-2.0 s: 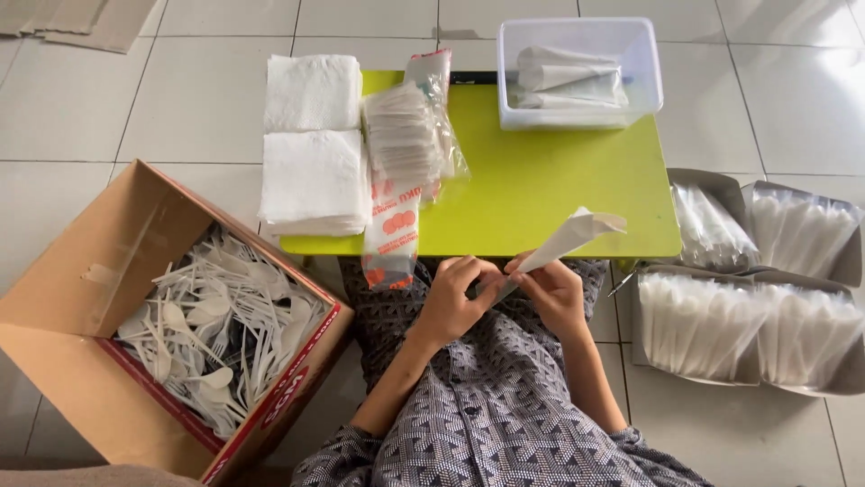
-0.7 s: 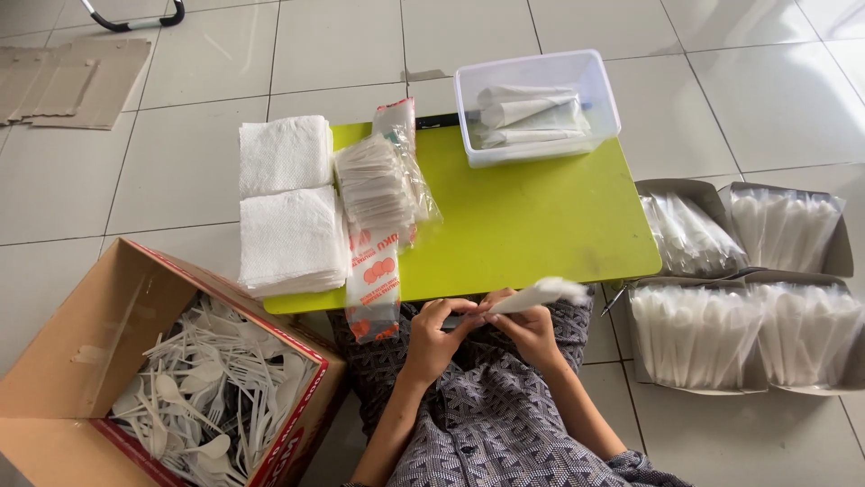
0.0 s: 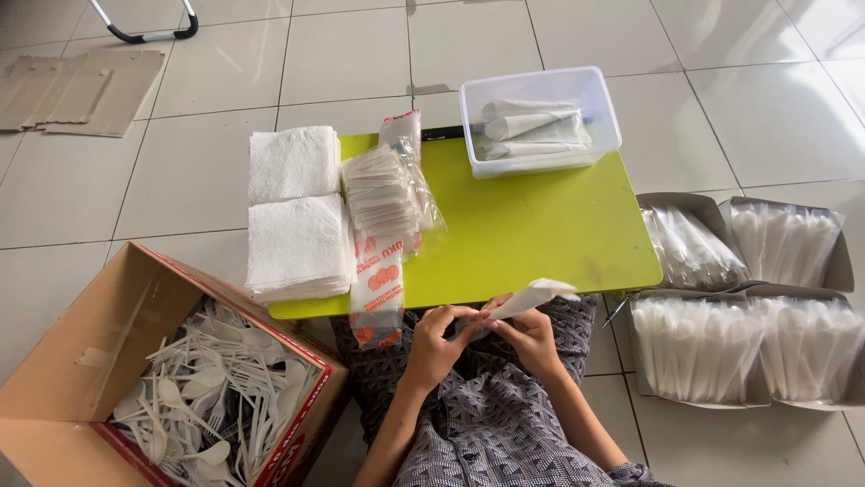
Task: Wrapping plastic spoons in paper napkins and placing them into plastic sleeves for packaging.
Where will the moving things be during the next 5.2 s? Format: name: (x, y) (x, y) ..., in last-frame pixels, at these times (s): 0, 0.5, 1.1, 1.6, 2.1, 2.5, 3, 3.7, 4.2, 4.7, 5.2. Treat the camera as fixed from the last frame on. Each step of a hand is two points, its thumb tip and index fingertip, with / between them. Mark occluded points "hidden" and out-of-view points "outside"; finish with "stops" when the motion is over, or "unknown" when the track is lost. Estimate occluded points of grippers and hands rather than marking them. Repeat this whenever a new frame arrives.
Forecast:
napkin-wrapped plastic cutlery: (528, 298) (531, 289) (538, 289) (529, 284) (545, 268) (538, 251) (530, 263) (538, 279) (543, 298) (505, 317) (486, 318)
clear plastic sleeve: (469, 329) (476, 338) (479, 339) (477, 329) (483, 328) (485, 324) (486, 328) (464, 340) (488, 340) (500, 344) (485, 324)
left hand: (484, 325)/(481, 316) (490, 328)/(490, 316) (478, 321)/(490, 321) (474, 319)/(481, 316) (489, 321)/(497, 325) (487, 312)/(487, 294) (488, 306)/(482, 287) (474, 300)/(476, 294) (496, 330)/(500, 300) (507, 337)/(493, 281) (475, 305)/(462, 275)
right hand: (487, 325)/(481, 318) (488, 322)/(482, 312) (497, 320)/(491, 312) (494, 323)/(489, 318) (503, 309)/(496, 306) (490, 306)/(490, 300) (497, 307)/(493, 289) (597, 285)/(577, 255) (589, 275)/(592, 263) (517, 296)/(517, 288) (480, 315)/(475, 286)

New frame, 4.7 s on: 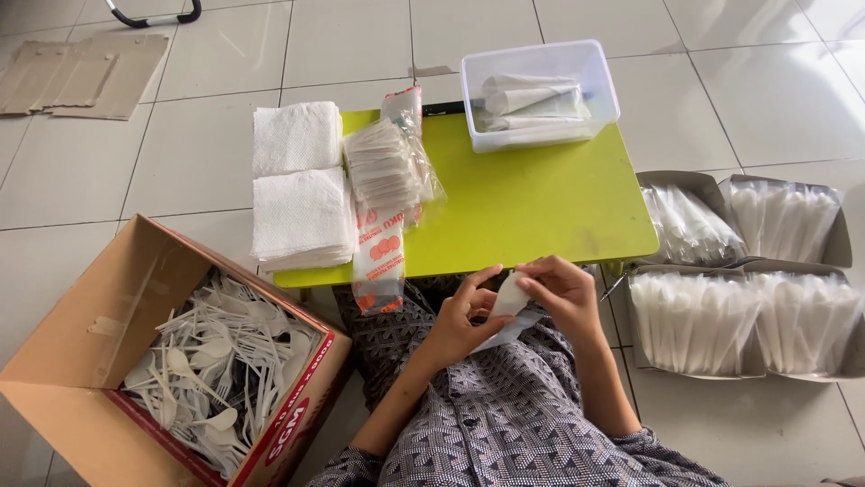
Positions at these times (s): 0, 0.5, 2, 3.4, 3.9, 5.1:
napkin-wrapped plastic cutlery: (508, 300) (489, 301) (501, 102) hidden hidden hidden
clear plastic sleeve: (503, 326) (488, 306) (500, 104) hidden hidden hidden
left hand: (510, 320)/(497, 265) (479, 289)/(466, 259) (467, 106)/(471, 86) (332, 207)/(342, 217) (274, 349)/(273, 335) (311, 433)/(303, 423)
right hand: (520, 279)/(520, 271) (483, 298)/(478, 269) (529, 93)/(525, 77) (505, 90)/(502, 87) (198, 267)/(161, 260) (237, 366)/(228, 380)

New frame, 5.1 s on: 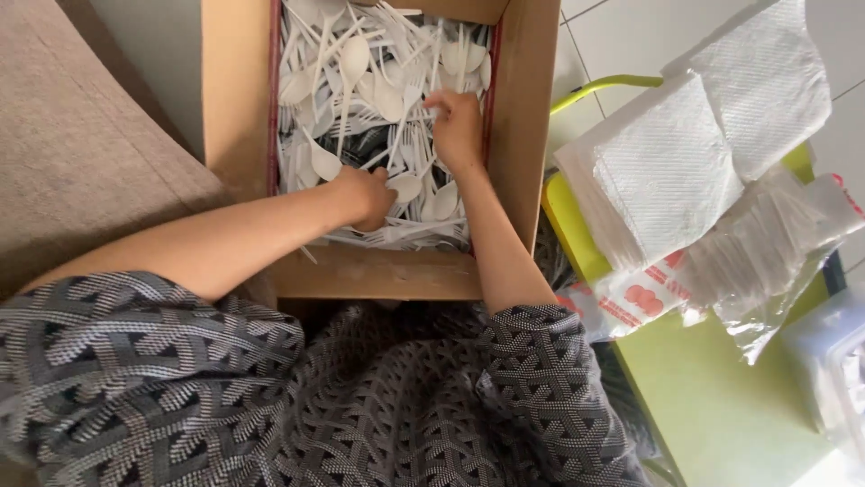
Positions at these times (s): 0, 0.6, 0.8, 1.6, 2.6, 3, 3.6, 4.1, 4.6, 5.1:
white plastic spoon and fork: (351, 70) (351, 70) (353, 74) (360, 91) (419, 65) (546, 64) outside outside outside outside
white paper napkin: (662, 169) (662, 169) (662, 169) (662, 169) (662, 169) (662, 169) (626, 180) (698, 380) (658, 427) (665, 429)
left hand: (378, 220)/(382, 197) (387, 209)/(387, 189) (334, 104)/(334, 73) (348, 102)/(345, 65) (409, 75)/(383, 42) (529, 49)/(523, 55) (676, 265)/(727, 224) outside/(827, 480) outside (643, 464)/(659, 483)
right hand: (443, 111)/(426, 105) (420, 141)/(427, 138) (421, 146)/(406, 134) (417, 161)/(418, 139) (410, 111)/(429, 113) (522, 133)/(519, 122) (812, 411)/(809, 397) outside outside outside

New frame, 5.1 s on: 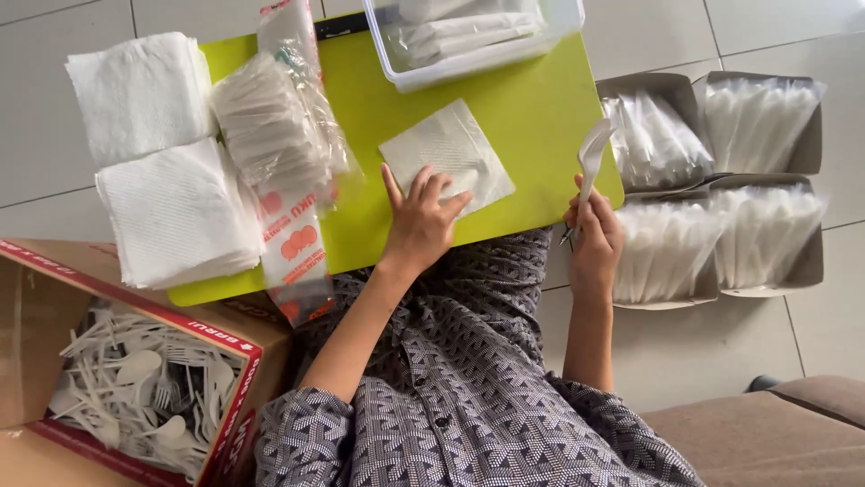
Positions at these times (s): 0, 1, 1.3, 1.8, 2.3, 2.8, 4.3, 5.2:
white plastic spoon and fork: (588, 169) (436, 191) (434, 214) (451, 201) (455, 200) (448, 199) (438, 200) (408, 211)
left hand: (449, 210)/(469, 194) (432, 229)/(428, 215) (420, 225)/(431, 216) (420, 211)/(437, 197) (416, 211)/(432, 201) (417, 210)/(431, 201) (405, 217)/(426, 199) (405, 218)/(429, 198)
right hand: (582, 204)/(580, 177) (488, 189)/(461, 182) (461, 208)/(443, 207) (477, 198)/(474, 191) (487, 191)/(480, 190) (489, 189)/(480, 191) (463, 210)/(467, 187) (456, 190)/(451, 174)

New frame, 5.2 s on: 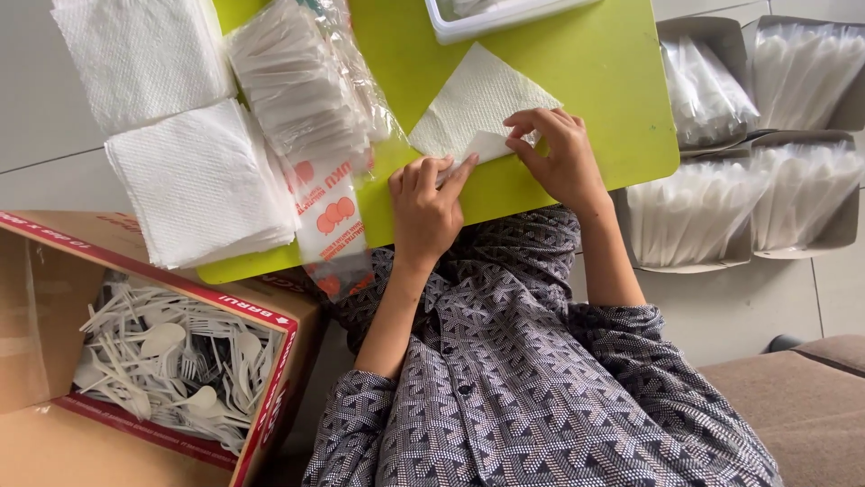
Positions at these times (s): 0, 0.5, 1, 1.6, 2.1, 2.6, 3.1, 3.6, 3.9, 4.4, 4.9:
white plastic spoon and fork: (453, 168) (460, 167) (474, 168) (477, 162) (469, 162) (463, 166) (457, 171) (460, 164) (457, 152) (460, 155) (452, 170)
white paper napkin: (482, 108) (490, 110) (490, 121) (494, 117) (486, 127) (479, 139) (475, 144) (475, 146) (474, 136) (472, 140) (471, 154)
left hand: (448, 177)/(477, 153) (457, 177)/(479, 157) (451, 176)/(458, 162) (454, 165)/(444, 148) (434, 175)/(433, 155) (444, 186)/(428, 162) (429, 201)/(422, 168) (427, 188)/(415, 169) (421, 193)/(427, 171) (423, 183)/(414, 163) (449, 195)/(417, 178)
right hand: (508, 143)/(505, 123) (504, 160)/(499, 154) (509, 166)/(503, 158) (515, 156)/(511, 153) (517, 152)/(513, 146) (514, 153)/(514, 147) (511, 151)/(518, 148) (526, 136)/(521, 135) (527, 137)/(525, 134) (527, 135)/(523, 132) (530, 135)/(520, 128)

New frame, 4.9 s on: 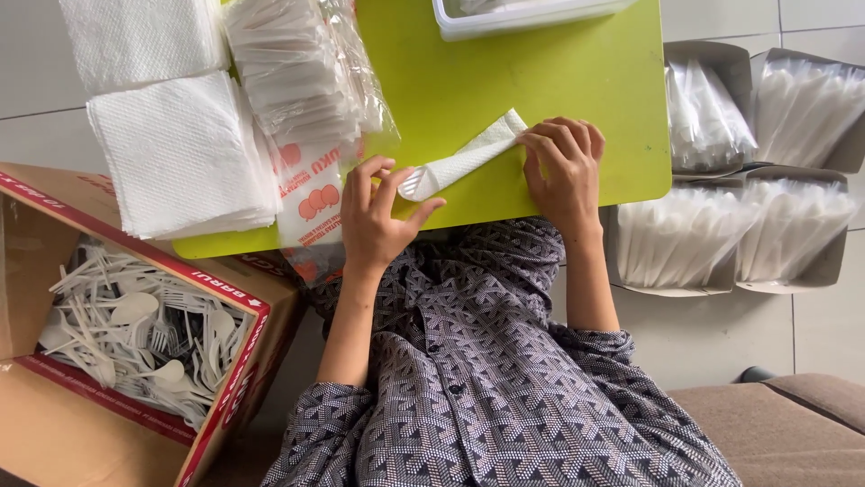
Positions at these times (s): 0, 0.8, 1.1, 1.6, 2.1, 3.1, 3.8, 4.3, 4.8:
white plastic spoon and fork: (446, 169) (452, 150) (452, 154) (451, 173) (449, 187) (428, 187) (490, 81) (492, 84) (481, 88)
white paper napkin: (466, 156) (459, 148) (459, 151) (459, 168) (459, 180) (438, 187) (492, 79) (493, 82) (482, 85)
left hand: (440, 194)/(411, 173) (419, 181)/(414, 164) (412, 184)/(414, 165) (417, 192)/(417, 181) (411, 218)/(418, 207) (372, 216)/(372, 193) (335, 266)/(291, 224) (287, 259)/(284, 261) (324, 244)/(317, 247)
right hand: (526, 145)/(518, 137) (532, 150)/(513, 134) (532, 152)/(512, 129) (517, 156)/(506, 128) (510, 161)/(506, 138) (500, 182)/(500, 175) (463, 138)/(458, 135) (464, 132)/(462, 127) (460, 139)/(458, 136)

